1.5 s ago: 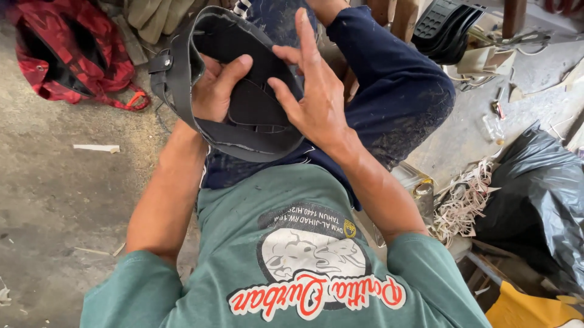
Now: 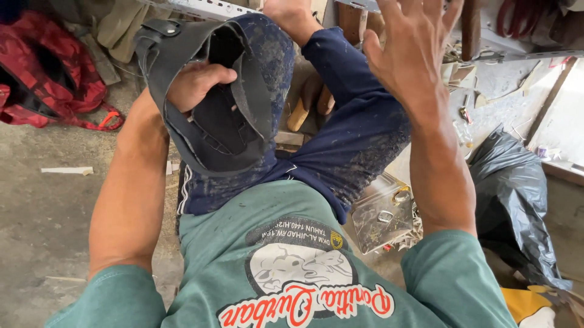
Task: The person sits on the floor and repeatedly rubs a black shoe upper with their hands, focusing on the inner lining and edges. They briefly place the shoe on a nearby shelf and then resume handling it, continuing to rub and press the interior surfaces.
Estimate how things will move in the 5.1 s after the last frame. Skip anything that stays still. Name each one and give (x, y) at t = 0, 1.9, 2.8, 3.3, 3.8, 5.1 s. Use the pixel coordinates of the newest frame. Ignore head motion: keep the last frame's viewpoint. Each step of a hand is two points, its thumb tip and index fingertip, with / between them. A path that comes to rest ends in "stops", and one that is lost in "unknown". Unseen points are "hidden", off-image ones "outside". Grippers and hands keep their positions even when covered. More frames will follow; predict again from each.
black shoe upper: (212, 98) (217, 98) (217, 99) (216, 102) (216, 105) (213, 113)
left hand: (234, 70)/(238, 83) (236, 69)/(231, 52) (240, 73)/(240, 59) (230, 67)/(232, 50) (235, 105)/(223, 86) (246, 97)/(229, 44)

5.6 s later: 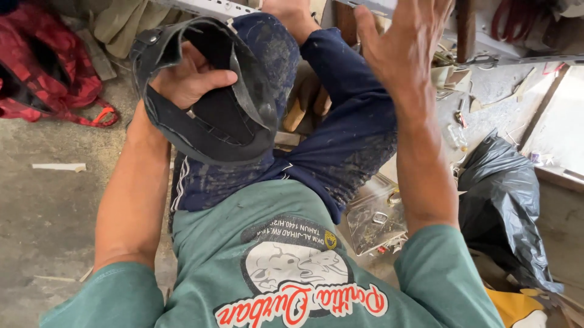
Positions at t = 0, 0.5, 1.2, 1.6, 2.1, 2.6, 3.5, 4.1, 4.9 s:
black shoe upper: (212, 96) (212, 89) (205, 86) (206, 87) (206, 88) (211, 87) (219, 99) (206, 82) (203, 73)
left hand: (234, 75)/(238, 36) (235, 63)/(237, 25) (225, 63)/(222, 51) (225, 62)/(218, 10) (226, 62)/(228, 14) (225, 65)/(230, 40) (236, 95)/(243, 87) (245, 81)/(223, 61) (237, 76)/(228, 68)

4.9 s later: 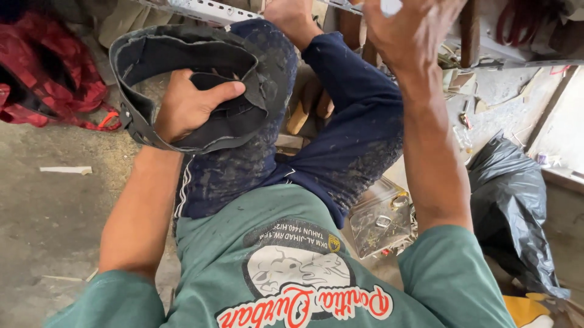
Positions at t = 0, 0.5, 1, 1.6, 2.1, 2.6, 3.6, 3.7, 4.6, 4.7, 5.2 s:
black shoe upper: (205, 82) (203, 74) (203, 72) (194, 73) (197, 89) (205, 109) (221, 168) (219, 159) (199, 105) (193, 100) (213, 121)
left hand: (239, 85)/(230, 77) (242, 85)/(239, 74) (239, 86)/(238, 67) (235, 83)/(232, 74) (235, 91)/(230, 85) (243, 127)/(244, 112) (260, 197)/(278, 179) (258, 194)/(274, 176) (232, 89)/(226, 79) (229, 87)/(223, 80) (259, 113)/(257, 106)

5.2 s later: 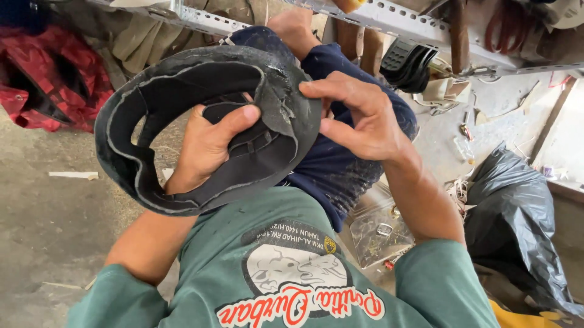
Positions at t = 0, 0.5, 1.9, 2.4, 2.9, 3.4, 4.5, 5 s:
black shoe upper: (212, 117) (204, 121) (178, 105) (207, 122) (188, 117) (207, 95) (208, 102) (196, 86)
left hand: (255, 110)/(253, 104) (238, 110)/(234, 102) (201, 85)/(205, 89) (243, 110)/(245, 112) (224, 94)/(222, 90) (230, 103)/(220, 69) (240, 111)/(239, 100) (225, 89)/(221, 69)
right hand: (314, 118)/(305, 88) (304, 147)/(291, 118) unknown

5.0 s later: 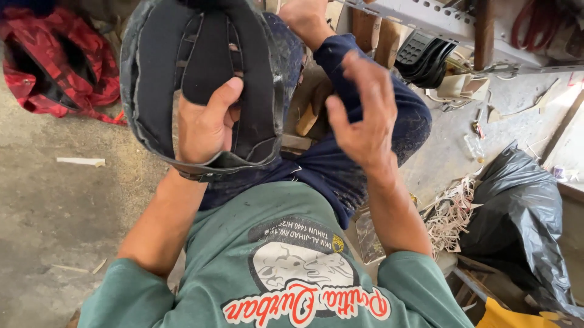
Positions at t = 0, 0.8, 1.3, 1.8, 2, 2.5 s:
left hand: (236, 82)/(231, 60) (243, 81)/(238, 55) (240, 79)/(239, 67) (234, 80)/(234, 65) (237, 81)/(239, 74) (235, 81)/(229, 61)
right hand: (335, 93)/(351, 58) (358, 74)/(360, 48) (269, 121)/(265, 82) (262, 119)/(254, 97) (264, 103)/(255, 70) (251, 137)/(243, 104)

